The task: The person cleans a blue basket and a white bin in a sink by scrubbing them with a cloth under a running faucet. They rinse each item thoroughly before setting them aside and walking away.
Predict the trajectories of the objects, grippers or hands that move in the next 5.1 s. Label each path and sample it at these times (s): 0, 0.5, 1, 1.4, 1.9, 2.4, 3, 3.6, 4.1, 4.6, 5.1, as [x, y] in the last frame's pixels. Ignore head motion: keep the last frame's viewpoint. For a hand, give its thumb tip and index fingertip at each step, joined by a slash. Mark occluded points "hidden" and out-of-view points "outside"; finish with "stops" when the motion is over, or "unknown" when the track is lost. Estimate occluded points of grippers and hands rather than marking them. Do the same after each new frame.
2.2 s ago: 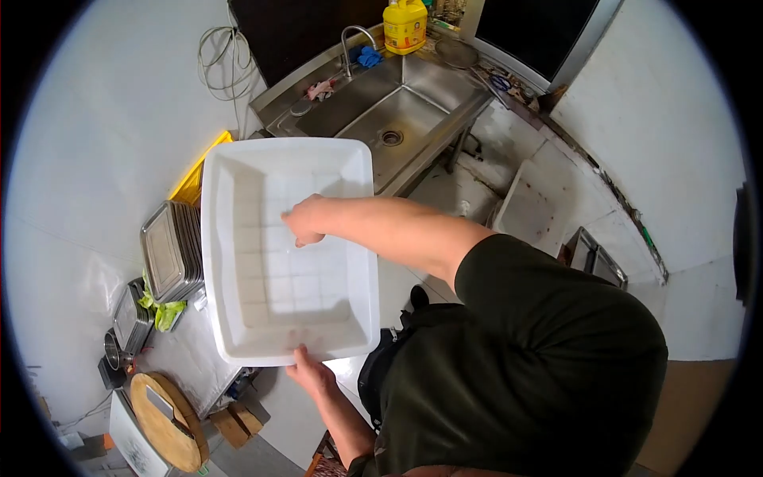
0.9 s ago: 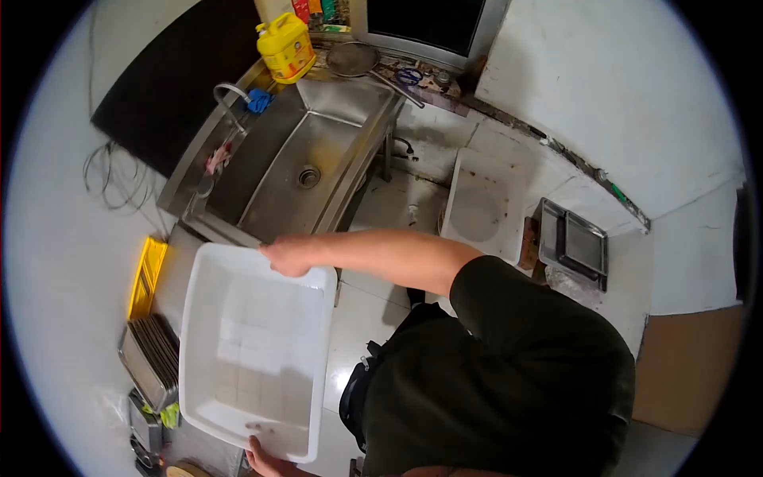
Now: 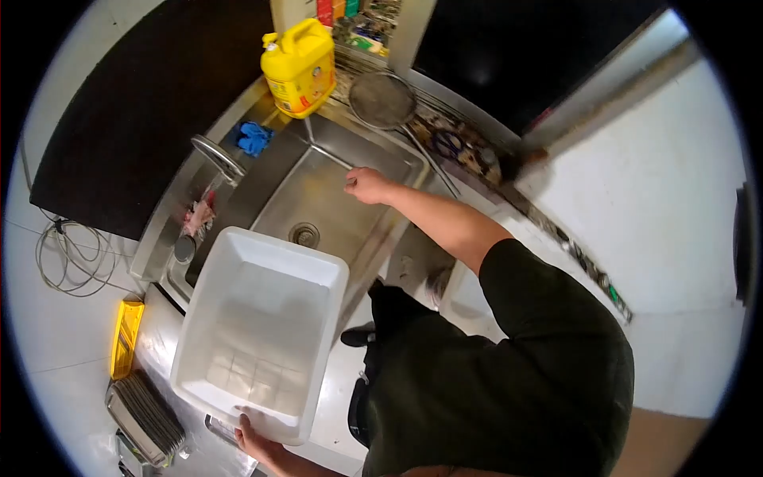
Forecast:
white plastic bin: [260, 332] [270, 252] [279, 246] [277, 247] [276, 247] [277, 246] [277, 248] [265, 242] [259, 242] [272, 241] [268, 234]
blue cloth: [253, 138] [245, 134] [251, 128] [251, 128] [251, 128] [251, 128] [247, 141] [274, 209] [272, 217] [230, 262] [213, 257]
metal faucet handle: [210, 191] [210, 191] [222, 185] [232, 169] [228, 168] [222, 165] stops
left hand: [241, 416]/[237, 411] [246, 310]/[246, 312] [262, 301]/[262, 300] [260, 298]/[261, 298] [260, 297]/[260, 296] [260, 298]/[260, 299] [257, 298]/[262, 307] [261, 289]/[262, 299] [260, 283]/[262, 294] [266, 290]/[273, 300] [259, 283]/[266, 294]
right hand: [343, 190]/[347, 181] [246, 141]/[251, 121] [217, 159]/[214, 159] [237, 153]/[236, 153] [233, 150]/[234, 150] [222, 153]/[220, 152] [256, 149]/[252, 138] [277, 213]/[275, 204] [278, 218]/[272, 208] [238, 264]/[235, 255] [226, 256]/[219, 248]

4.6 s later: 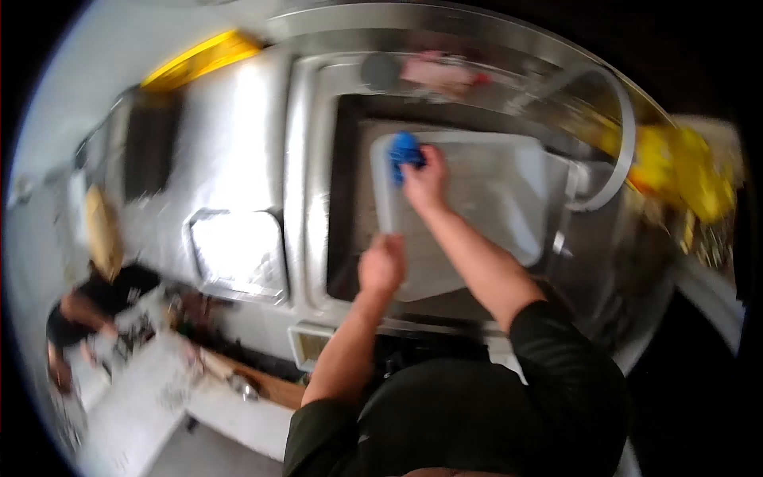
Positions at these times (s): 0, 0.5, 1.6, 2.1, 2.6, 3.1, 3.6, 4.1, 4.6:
white plastic bin: [465, 209] [471, 197] [461, 217] [469, 212] [460, 198] [449, 206] [451, 200] [445, 200] [441, 196]
blue cloth: [405, 155] [402, 144] [456, 181] [437, 181] [410, 252] [494, 166] [381, 164] [435, 235] [426, 231]
left hand: [397, 235]/[390, 244] [403, 227]/[393, 239] [396, 229]/[386, 241] [397, 235]/[387, 243] [391, 216]/[388, 228] [374, 215]/[377, 220] [360, 210]/[370, 227] [366, 203]/[367, 214] [362, 206]/[358, 215]
right hand: [408, 165]/[418, 153] [413, 157]/[419, 142] [463, 177]/[465, 172] [440, 169]/[444, 163] [407, 238]/[399, 233] [493, 177]/[498, 173] [386, 176]/[389, 162] [442, 231]/[437, 225] [430, 236]/[425, 229]

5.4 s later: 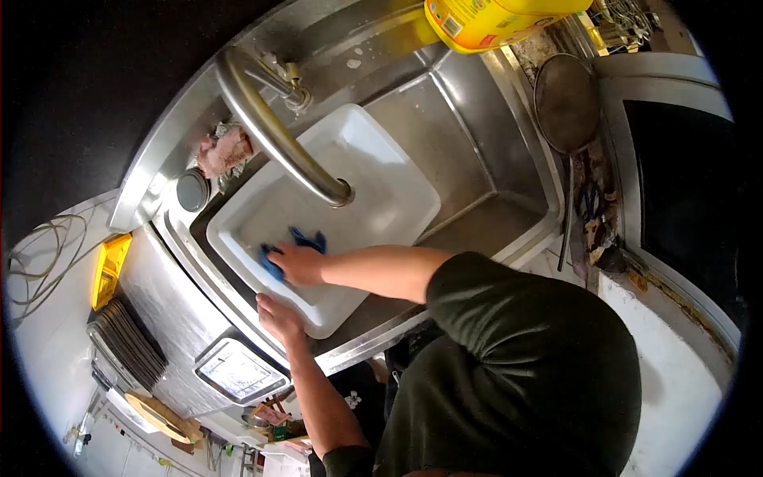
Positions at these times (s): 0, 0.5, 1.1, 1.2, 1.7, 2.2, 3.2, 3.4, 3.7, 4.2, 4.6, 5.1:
white plastic bin: [324, 221] [323, 223] [323, 232] [331, 226] [318, 236] [315, 234] [313, 238] [310, 236] [311, 224] [305, 228] [307, 223] [318, 221]
blue cloth: [286, 253] [248, 227] [293, 206] [263, 214] [344, 151] [342, 140] [342, 226] [302, 266] [299, 275] [322, 229] [311, 263] [327, 185]
left hand: [258, 296]/[273, 292] [280, 291]/[285, 303] [286, 299]/[292, 310] [290, 298]/[294, 308] [290, 308]/[298, 326] [294, 294]/[297, 313] [307, 302]/[303, 328] [300, 310]/[298, 334] [291, 311]/[291, 334] [281, 310]/[283, 336] [274, 306]/[276, 332] [294, 293]/[295, 312]
right hand: [284, 273]/[277, 262] [262, 230]/[259, 211] [301, 212]/[301, 192] [274, 227]/[269, 206] [354, 165]/[343, 146] [347, 158]/[341, 144] [347, 236]/[345, 232] [310, 278]/[302, 270] [313, 299]/[300, 289] [324, 242]/[319, 230] [335, 273]/[327, 263] [311, 205]/[312, 192]

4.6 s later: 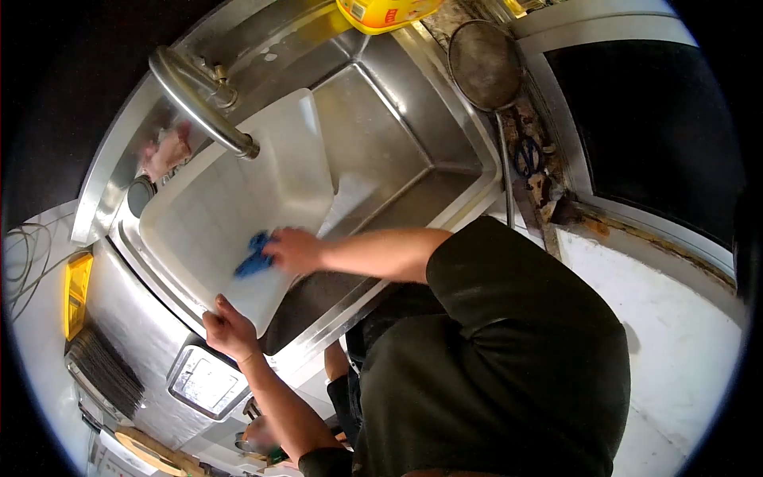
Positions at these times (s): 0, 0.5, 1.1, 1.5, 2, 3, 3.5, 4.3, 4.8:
white plastic bin: [241, 209] [252, 207] [254, 196] [257, 192] [258, 195] [240, 210] [247, 209] [254, 240] [273, 227]
blue cloth: [255, 255] [263, 178] [269, 131] [297, 182] [192, 189] [355, 242] [346, 251] [180, 266] [178, 192]
left hand: [218, 293]/[224, 322] [237, 280]/[241, 300] [247, 279]/[248, 299] [248, 270]/[249, 288] [241, 269]/[242, 287] [215, 296]/[204, 291] [250, 272]/[247, 270] [226, 287]/[246, 287] [231, 290]/[241, 286]
right hand: [279, 262]/[271, 253] [250, 199]/[249, 187] [272, 147]/[267, 127] [292, 187]/[297, 176] [203, 224]/[193, 205] [354, 213]/[341, 214] [334, 234]/[329, 220] [211, 284]/[188, 276] [182, 213]/[188, 200]

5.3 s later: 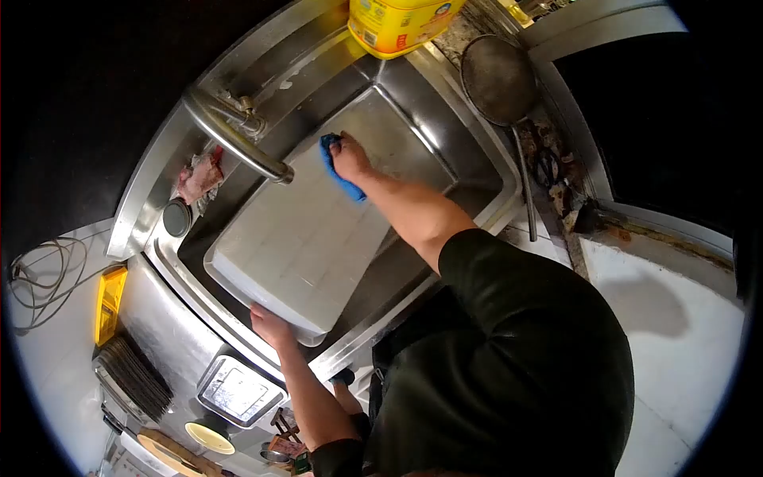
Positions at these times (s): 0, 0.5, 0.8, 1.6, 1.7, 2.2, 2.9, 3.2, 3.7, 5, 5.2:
white plastic bin: [298, 238] [279, 252] [283, 245] [282, 239] [283, 243] [306, 223] [309, 236] [301, 236] [319, 230] [335, 225] [341, 230]
blue cloth: [337, 167] [301, 189] [264, 203] [347, 176] [359, 187] [288, 276] [312, 129] [264, 118] [294, 145] [321, 234] [331, 168]
metal faucet handle: [243, 104] [243, 104] [243, 104] [243, 104] [243, 104] [243, 104] [243, 104] [224, 103] hidden hidden hidden
left hand: [252, 303]/[262, 299] [227, 304]/[237, 298] [231, 304]/[244, 301] [241, 310]/[250, 304] [242, 308]/[254, 302] [259, 291]/[267, 282] [272, 298]/[284, 293] [275, 301]/[285, 299] [275, 286]/[288, 281] [286, 222]/[306, 220] [298, 231]/[311, 229]
right hand: [334, 143]/[338, 138] [298, 188]/[290, 168] [260, 223]/[256, 198] [346, 168]/[353, 175] [357, 185]/[365, 191] [287, 291]/[316, 251] [283, 99]/[290, 100] [218, 93]/[241, 86] [273, 128]/[284, 126] [313, 246]/[293, 232] [329, 195]/[308, 175]

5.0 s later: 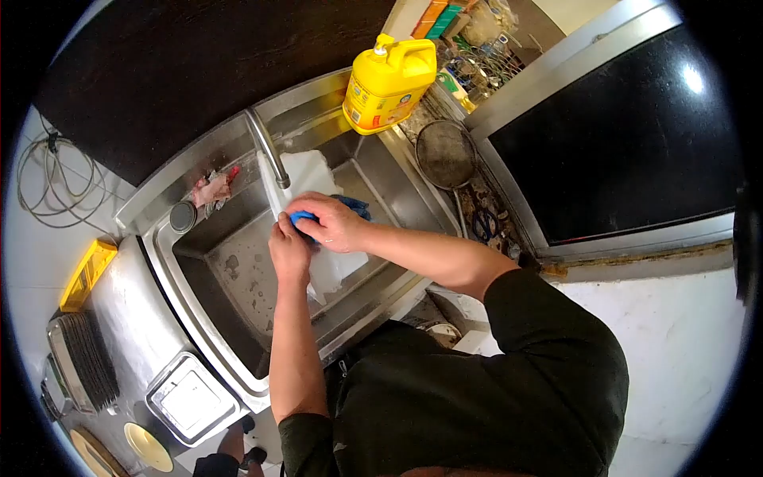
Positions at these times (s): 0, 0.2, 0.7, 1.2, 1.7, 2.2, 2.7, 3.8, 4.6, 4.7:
white plastic bin: [316, 227] [319, 231] [316, 234] [307, 229] [297, 223] [307, 227] [312, 225] [291, 236] [323, 248] [337, 241]
blue cloth: [310, 217] [320, 189] [334, 178] [292, 203] [263, 202] [267, 197] [282, 258] [288, 185] [284, 247] [272, 254]
left hand: [285, 214]/[295, 223] [292, 222]/[298, 230] [277, 223]/[291, 233] [283, 228]/[281, 230] [268, 229]/[272, 238] [272, 229]/[284, 237] [251, 234]/[263, 240] [255, 264]/[264, 274] [245, 231]/[257, 242] [249, 230]/[258, 240]
right hand: [303, 224]/[292, 213] [315, 209]/[304, 190] [322, 161]/[321, 148] [301, 193]/[294, 176] [263, 179]/[264, 155] [282, 186]/[269, 174] [302, 290]/[293, 283] [284, 194]/[287, 173] [298, 257]/[279, 233] [278, 265]/[264, 240]

